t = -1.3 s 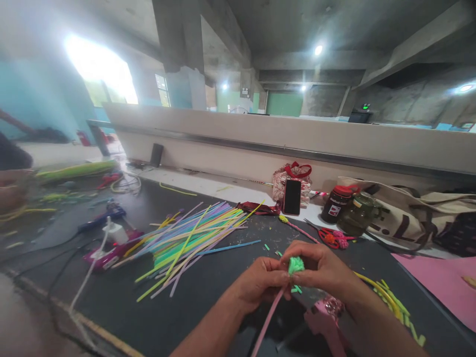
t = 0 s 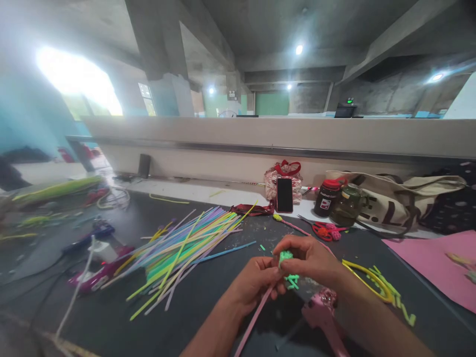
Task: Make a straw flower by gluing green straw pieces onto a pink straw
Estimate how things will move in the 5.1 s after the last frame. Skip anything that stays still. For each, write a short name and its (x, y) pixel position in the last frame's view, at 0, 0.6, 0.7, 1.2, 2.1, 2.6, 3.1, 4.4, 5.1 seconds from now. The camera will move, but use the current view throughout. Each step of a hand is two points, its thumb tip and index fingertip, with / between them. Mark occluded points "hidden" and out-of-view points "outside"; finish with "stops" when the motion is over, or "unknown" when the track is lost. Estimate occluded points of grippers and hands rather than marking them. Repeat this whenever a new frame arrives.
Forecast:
right hand: (282, 267)/(276, 260) (288, 281)/(273, 245) (293, 288)/(274, 249) (284, 266)/(275, 256) (289, 271)/(276, 249) (290, 268)/(280, 253) (290, 274)/(278, 256) (290, 280)/(276, 259) (284, 274)/(276, 264)

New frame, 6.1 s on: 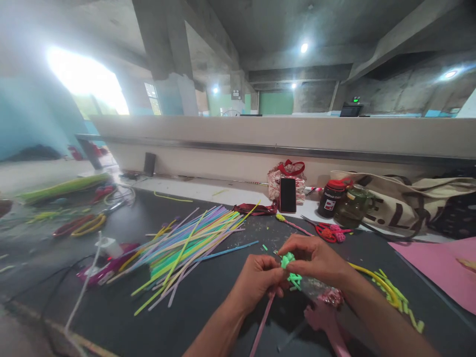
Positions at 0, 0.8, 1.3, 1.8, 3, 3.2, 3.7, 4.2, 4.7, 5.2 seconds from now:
pink straw with green flower head: (280, 276) (282, 278) (280, 277) (282, 274) (267, 258) (270, 260) (287, 278) (286, 279) (287, 283) (289, 287)
left hand: (290, 270)/(284, 281) (286, 268)/(290, 282) (288, 270)/(289, 283) (287, 268)/(287, 287) (271, 254)/(275, 264) (273, 255)/(277, 266) (291, 282)/(289, 296) (291, 278)/(290, 293) (285, 268)/(298, 289) (291, 287)/(292, 294)
right hand: (288, 269)/(279, 260) (289, 263)/(280, 255) (287, 265)/(280, 258) (293, 280)/(281, 257) (299, 238)/(314, 258) (298, 239)/(303, 259) (288, 289)/(282, 272) (293, 289)/(281, 264) (299, 275)/(289, 265) (300, 296)/(285, 276)

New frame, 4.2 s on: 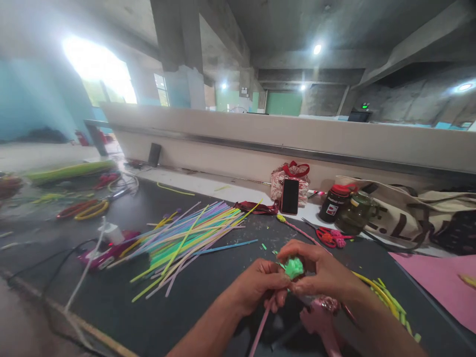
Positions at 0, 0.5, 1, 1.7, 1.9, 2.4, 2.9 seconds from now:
pink straw with green flower head: (286, 280) (287, 284) (288, 288) (288, 296) (288, 296) (284, 276) (286, 281)
left hand: (291, 279)/(289, 293) (286, 269)/(297, 290) (290, 288)/(290, 295) (291, 303)/(292, 309) (294, 304)/(293, 310) (292, 279)/(293, 280) (290, 282)/(289, 287)
right hand: (293, 290)/(282, 264) (299, 276)/(290, 266) (299, 298)/(286, 276) (299, 302)/(287, 288) (300, 300)/(288, 288) (294, 274)/(284, 259) (293, 277)/(283, 263)

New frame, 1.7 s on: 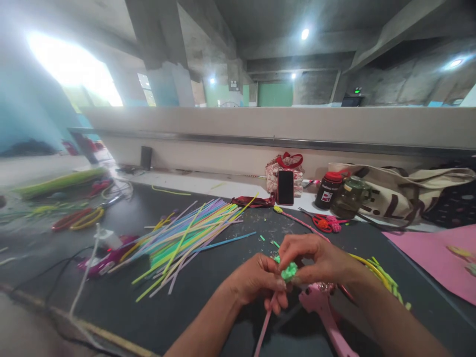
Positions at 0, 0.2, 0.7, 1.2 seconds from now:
pink straw with green flower head: (283, 282) (283, 281) (279, 263) (281, 267)
left hand: (287, 287)/(288, 293) (289, 288)/(289, 293) (287, 265)/(288, 266) (286, 268)/(285, 273)
right hand: (293, 285)/(281, 274) (293, 283)/(282, 274) (288, 261)/(278, 247) (287, 263)/(277, 251)

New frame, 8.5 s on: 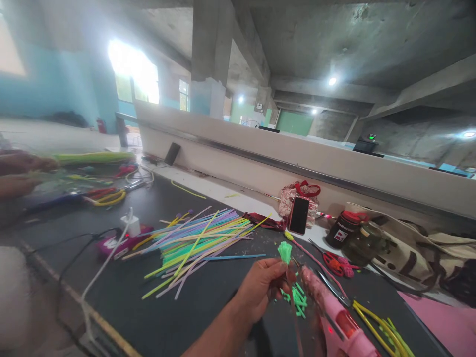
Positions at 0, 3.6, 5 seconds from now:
pink hot glue gun: (338, 319) outside (327, 344)
left hand: (288, 263)/(293, 275) (282, 262)/(288, 264) (284, 266)/(286, 269)
right hand: (304, 308)/(301, 288) outside (298, 280)/(295, 283)

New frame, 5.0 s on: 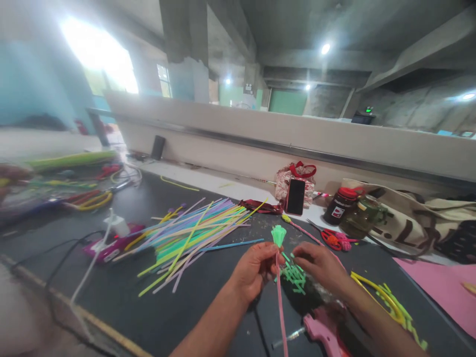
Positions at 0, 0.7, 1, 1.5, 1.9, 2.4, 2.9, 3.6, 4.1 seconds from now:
pink straw with green flower head: (277, 252) (281, 253) (281, 253) (281, 252) (280, 252) (278, 250) (280, 255) (283, 254) (301, 270)
short green straw piece: (292, 256) (291, 246) (285, 249) (284, 246) (283, 245) hidden hidden hidden hidden
left hand: (279, 249)/(282, 251) (281, 251)/(283, 254) (282, 250)/(283, 256) (282, 249)/(284, 256) (283, 249)/(284, 262) (280, 246)/(280, 256) (283, 254)/(283, 261) (287, 253)/(284, 261) (293, 263)/(301, 274)
right hand: (295, 260)/(292, 263) (296, 244)/(296, 243) (292, 248)/(291, 250) (290, 245)/(289, 249) (290, 245)/(288, 248) (298, 243)/(293, 233) (283, 257)/(286, 254) (296, 257)/(290, 236) (300, 253)/(290, 246)

